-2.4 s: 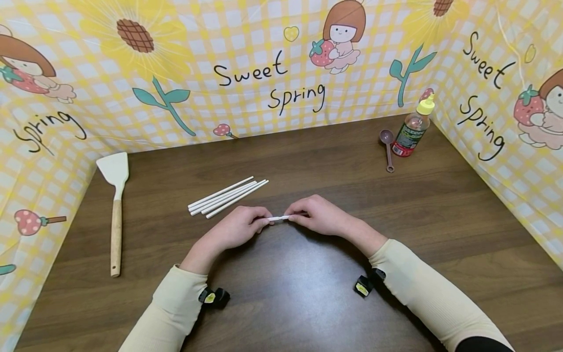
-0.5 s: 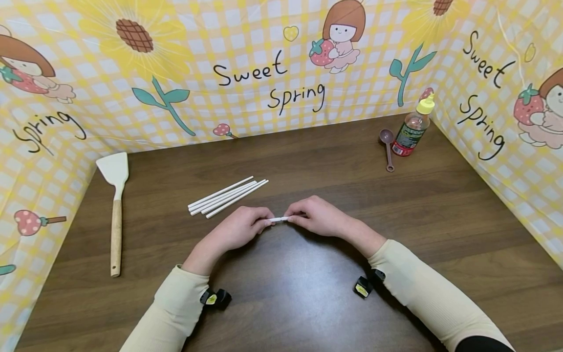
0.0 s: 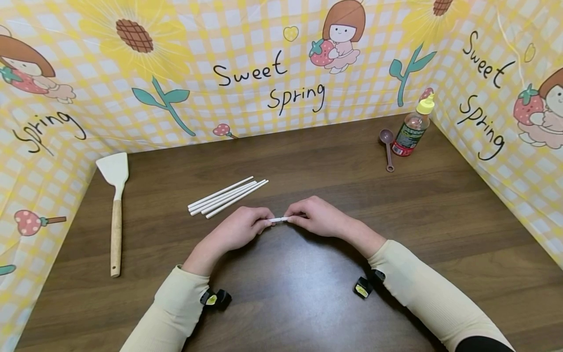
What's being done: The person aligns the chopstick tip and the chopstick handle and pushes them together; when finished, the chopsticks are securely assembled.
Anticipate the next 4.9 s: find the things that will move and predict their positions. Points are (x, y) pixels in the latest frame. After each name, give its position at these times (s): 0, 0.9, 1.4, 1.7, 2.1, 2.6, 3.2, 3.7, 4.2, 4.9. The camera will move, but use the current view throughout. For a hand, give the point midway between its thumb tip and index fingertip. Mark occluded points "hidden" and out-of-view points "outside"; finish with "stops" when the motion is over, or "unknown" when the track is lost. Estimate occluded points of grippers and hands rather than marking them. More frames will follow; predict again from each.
white chopstick handle: hidden (272, 220) (272, 220) (273, 220) (274, 221) (275, 221) (275, 220) (271, 217) (268, 219) (258, 209)
white chopstick tip: (286, 219) (285, 218) (286, 218) (285, 219) (285, 219) (286, 220) (286, 218) (286, 215) (285, 217) (281, 198)
right hand: (277, 220) (277, 220) (277, 220) (277, 220) (277, 221) (277, 221) (278, 220) (277, 217) (277, 217) (284, 196)

